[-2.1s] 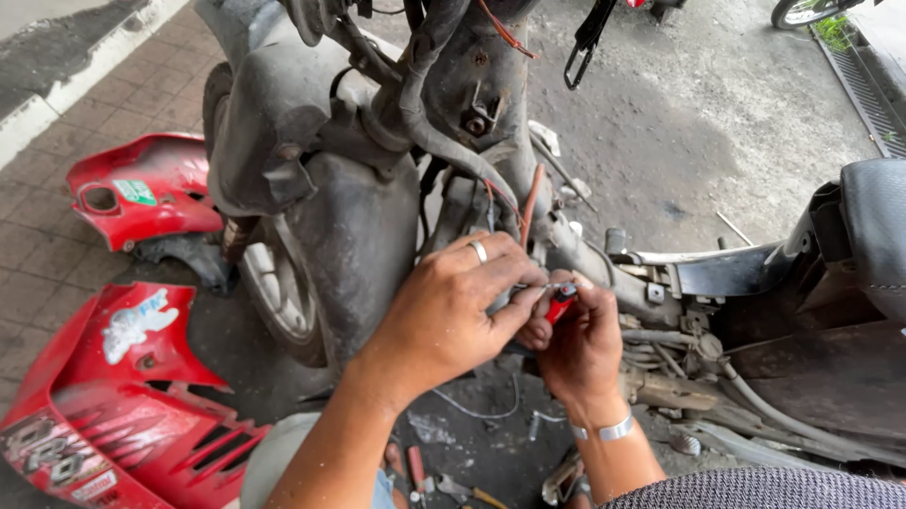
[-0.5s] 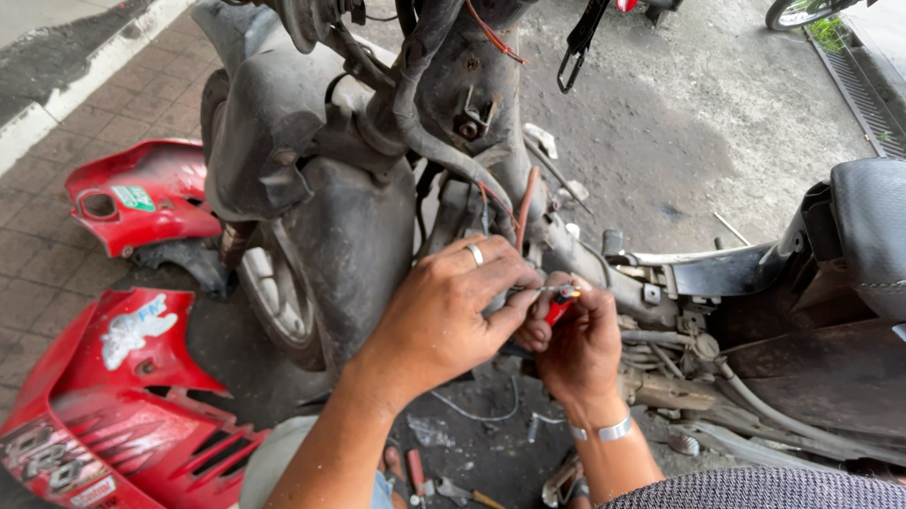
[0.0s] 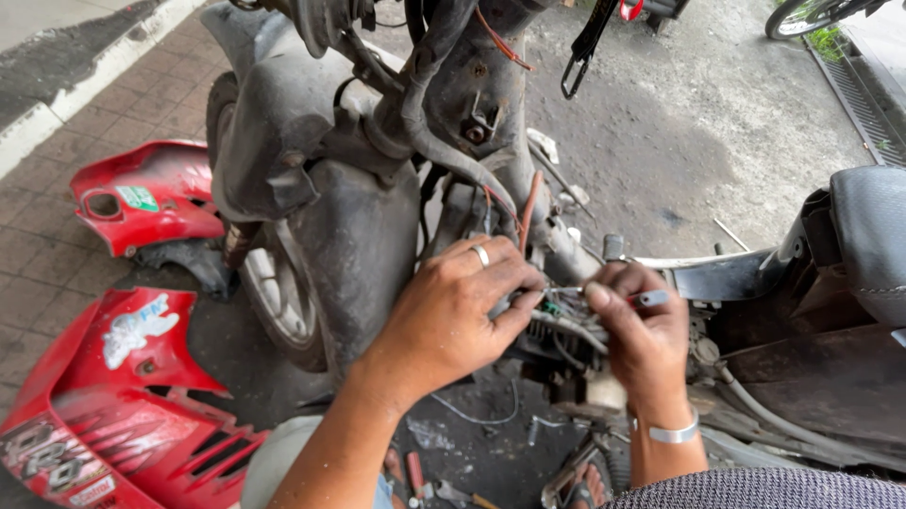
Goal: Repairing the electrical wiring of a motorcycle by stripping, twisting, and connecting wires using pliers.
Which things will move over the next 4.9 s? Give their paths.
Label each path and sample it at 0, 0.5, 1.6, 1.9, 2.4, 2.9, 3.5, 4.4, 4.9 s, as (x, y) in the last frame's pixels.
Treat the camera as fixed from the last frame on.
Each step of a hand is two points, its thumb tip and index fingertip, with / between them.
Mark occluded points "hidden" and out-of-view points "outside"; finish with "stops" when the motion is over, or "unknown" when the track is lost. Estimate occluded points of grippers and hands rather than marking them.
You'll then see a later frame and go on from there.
red lighter: (650, 300) (595, 317) (679, 275) (631, 119) (567, 116) (548, 124) (616, 37) (627, 62) (610, 49)
short grey wire: (558, 290) (547, 288) (500, 148) (483, 98) (482, 77) (484, 73) (517, 70) (503, 66) (514, 63)
left hand: (539, 288)/(532, 292) (539, 290)/(533, 291) (489, 232)/(491, 233) (471, 125)/(477, 117) (465, 98)/(475, 86) (470, 77)/(498, 80) (488, 80)/(500, 73) stops
right hand: (589, 291)/(620, 316) (584, 313)/(550, 289) (608, 257)/(594, 241) (549, 99)/(550, 71) (520, 82)/(501, 42) (526, 65)/(488, 58) (554, 45)/(551, 64) (552, 75)/(561, 10) (545, 58)/(571, 52)

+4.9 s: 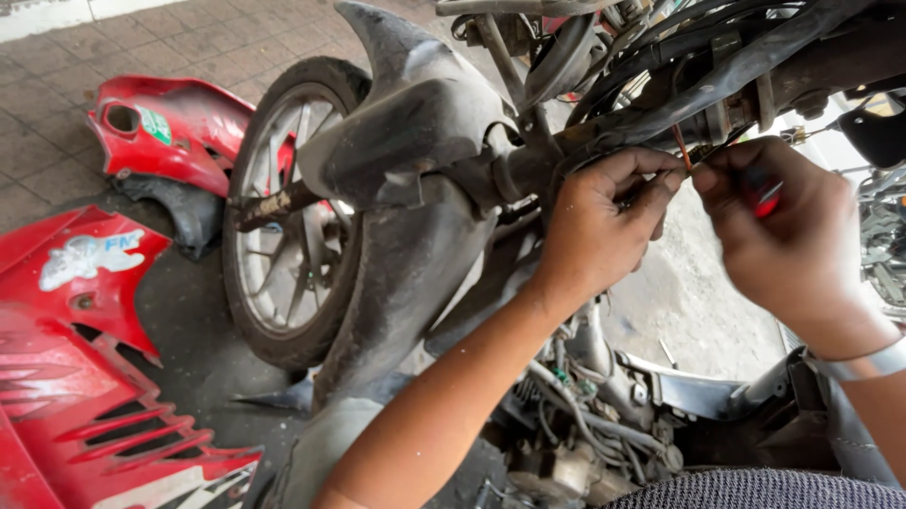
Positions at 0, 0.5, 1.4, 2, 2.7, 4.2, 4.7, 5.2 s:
red lighter: (764, 194) (733, 242) (737, 234) (736, 238) (809, 223) hidden hidden hidden
short grey wire: (687, 173) (685, 170) (689, 172) (688, 165) (691, 166) hidden (710, 173) (694, 180)
left hand: (676, 182)/(683, 176) (672, 180)/(682, 170) (677, 182)/(684, 174) (675, 179)/(684, 168) (674, 178)/(685, 172) (577, 310)/(574, 313) (684, 184)/(696, 168) (683, 175)/(685, 187)
right hand: (706, 178)/(725, 181) (697, 184)/(706, 172) (719, 177)/(715, 179) (698, 180)/(710, 167) (716, 190)/(751, 158) outside unknown

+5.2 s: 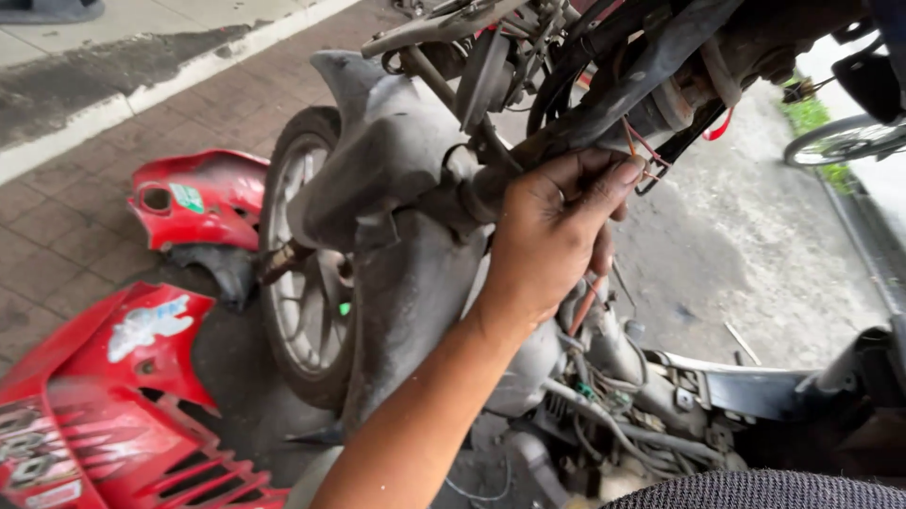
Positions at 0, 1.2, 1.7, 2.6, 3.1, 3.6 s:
yellow-handled pliers: hidden (725, 199) (685, 258) hidden hidden hidden
short grey wire: (646, 171) (631, 160) (632, 158) (658, 231) (671, 270) (636, 275)
left hand: (631, 169)/(640, 181) (621, 163)/(629, 175) (623, 169)/(624, 173) (671, 163)/(643, 159) (699, 188)/(684, 198) (690, 181)/(690, 187)

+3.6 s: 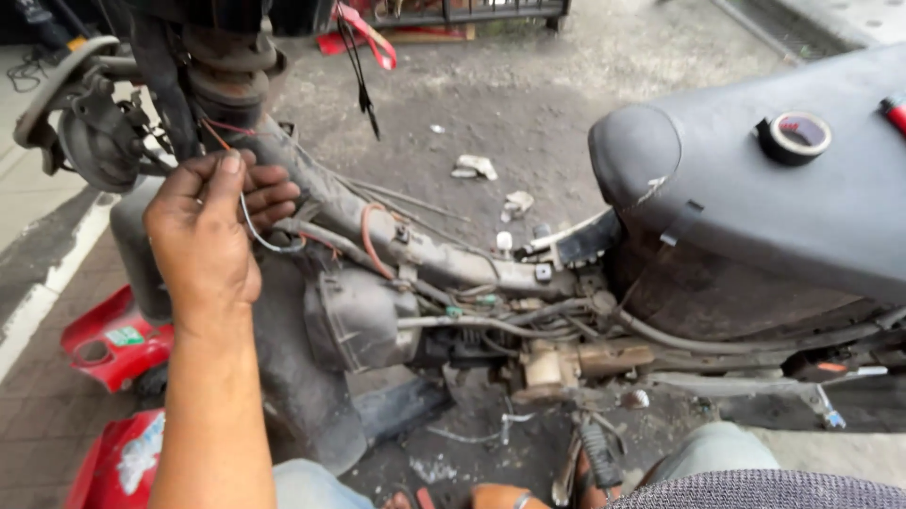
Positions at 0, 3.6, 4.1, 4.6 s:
left hand: (233, 159)/(247, 160) outside outside outside

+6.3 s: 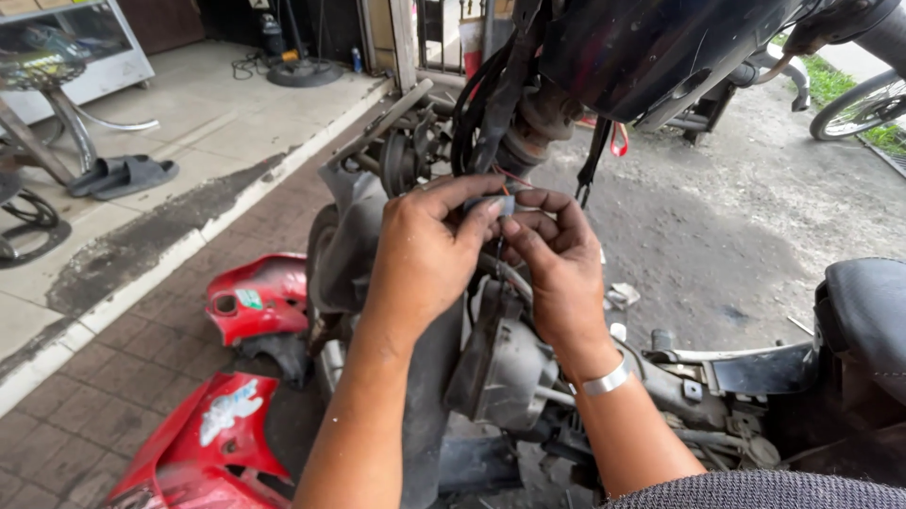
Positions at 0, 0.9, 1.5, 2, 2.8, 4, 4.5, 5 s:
left hand: (493, 203)/(503, 187) (490, 215)/(490, 195) (489, 215)/(498, 196) (495, 211)/(482, 215) (498, 213)/(504, 219) (490, 201)/(499, 199) (492, 207)/(476, 210) (495, 204)/(493, 204)
right hand: (506, 226)/(521, 197) (501, 229)/(501, 213) (512, 218)/(506, 231) (519, 236)/(513, 241) (520, 200)/(526, 215) (521, 198)/(515, 207) (528, 206)/(526, 206) (523, 209)/(516, 205)

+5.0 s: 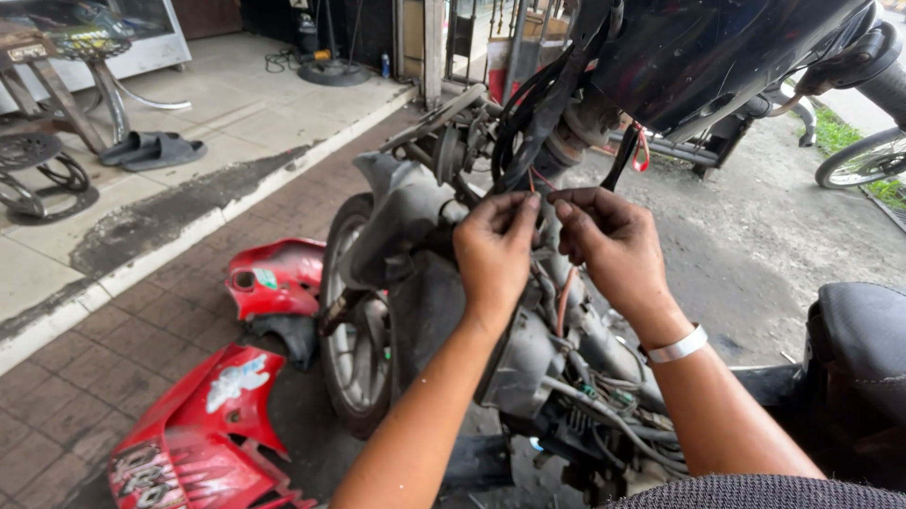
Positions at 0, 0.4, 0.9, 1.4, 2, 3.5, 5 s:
left hand: (532, 199)/(529, 199) (527, 193)/(537, 199) (525, 201)/(529, 205) (530, 219)/(530, 207) (480, 216)/(482, 222) (553, 185)/(547, 193) (562, 482)/(548, 496)
right hand: (559, 205)/(552, 202) (550, 183)/(544, 198) (548, 183)/(552, 194) (528, 183)/(541, 190) (565, 219)/(571, 214) (536, 218)/(538, 220) (676, 493)/outside

